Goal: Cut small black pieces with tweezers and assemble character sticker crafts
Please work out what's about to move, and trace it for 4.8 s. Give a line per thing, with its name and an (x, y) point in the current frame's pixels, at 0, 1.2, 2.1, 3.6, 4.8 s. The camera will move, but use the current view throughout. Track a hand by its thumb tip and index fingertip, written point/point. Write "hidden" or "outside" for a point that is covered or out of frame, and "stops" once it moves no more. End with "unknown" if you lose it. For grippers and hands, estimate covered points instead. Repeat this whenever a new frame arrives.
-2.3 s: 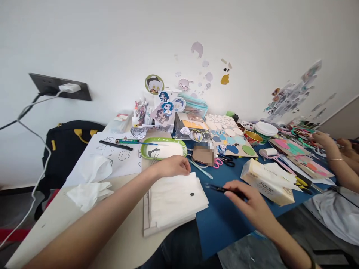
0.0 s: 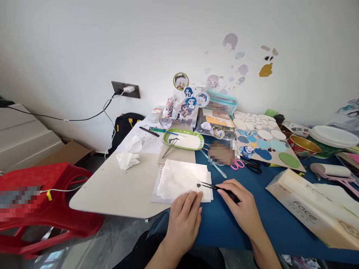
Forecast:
right hand: (222, 191)/(216, 189) (219, 192)/(213, 191) (221, 191)/(216, 190) (223, 192)/(218, 191) (222, 199)/(217, 193)

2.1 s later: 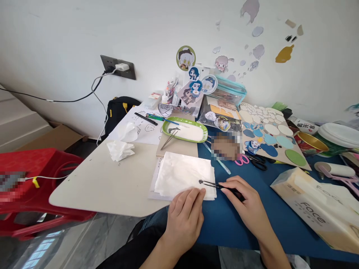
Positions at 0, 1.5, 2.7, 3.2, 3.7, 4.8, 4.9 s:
black tweezers: (223, 188) (226, 188) (222, 192) (222, 192) (224, 192) (231, 191) (232, 193)
small black paper piece: (201, 182) (201, 182) (201, 182) (201, 182) (201, 182) (208, 182) (208, 184)
right hand: (224, 188)/(218, 186) (226, 189)/(221, 187) (225, 196)/(220, 190) (225, 195)/(220, 189) (227, 196)/(222, 190) (231, 192)/(227, 190) (231, 193)/(227, 192)

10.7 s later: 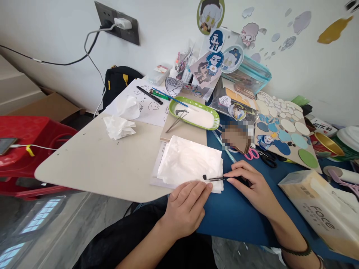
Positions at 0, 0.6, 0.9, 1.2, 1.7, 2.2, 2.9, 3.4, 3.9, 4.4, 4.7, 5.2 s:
black tweezers: (228, 178) (226, 176) (227, 176) (227, 176) (228, 178) (228, 175) (229, 176) (231, 177) (231, 185) stops
right hand: (231, 178)/(225, 178) (229, 176)/(222, 174) (229, 177)/(223, 175) (229, 177)/(222, 175) (230, 179)/(223, 176) (229, 176)/(223, 173) (233, 178)/(226, 174) (236, 177)/(230, 174) (242, 190)/(240, 185) (237, 188)/(232, 183) (236, 188)/(228, 182) (235, 187)/(228, 181)

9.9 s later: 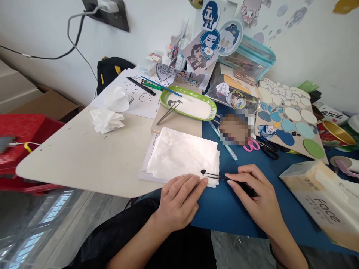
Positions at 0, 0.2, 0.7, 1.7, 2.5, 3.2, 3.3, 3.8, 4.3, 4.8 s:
black tweezers: (229, 179) (229, 178) (230, 185) (229, 184) (228, 185) (233, 192) (234, 191) (228, 185) (228, 183) (231, 185)
right hand: (233, 182)/(226, 177) (234, 181)/(227, 176) (235, 189)/(228, 183) (234, 188)/(229, 183) (234, 188)/(228, 181) (235, 195)/(229, 190) (235, 191)/(229, 190) (233, 180)/(226, 189) (233, 180)/(228, 190) (237, 181)/(231, 191)

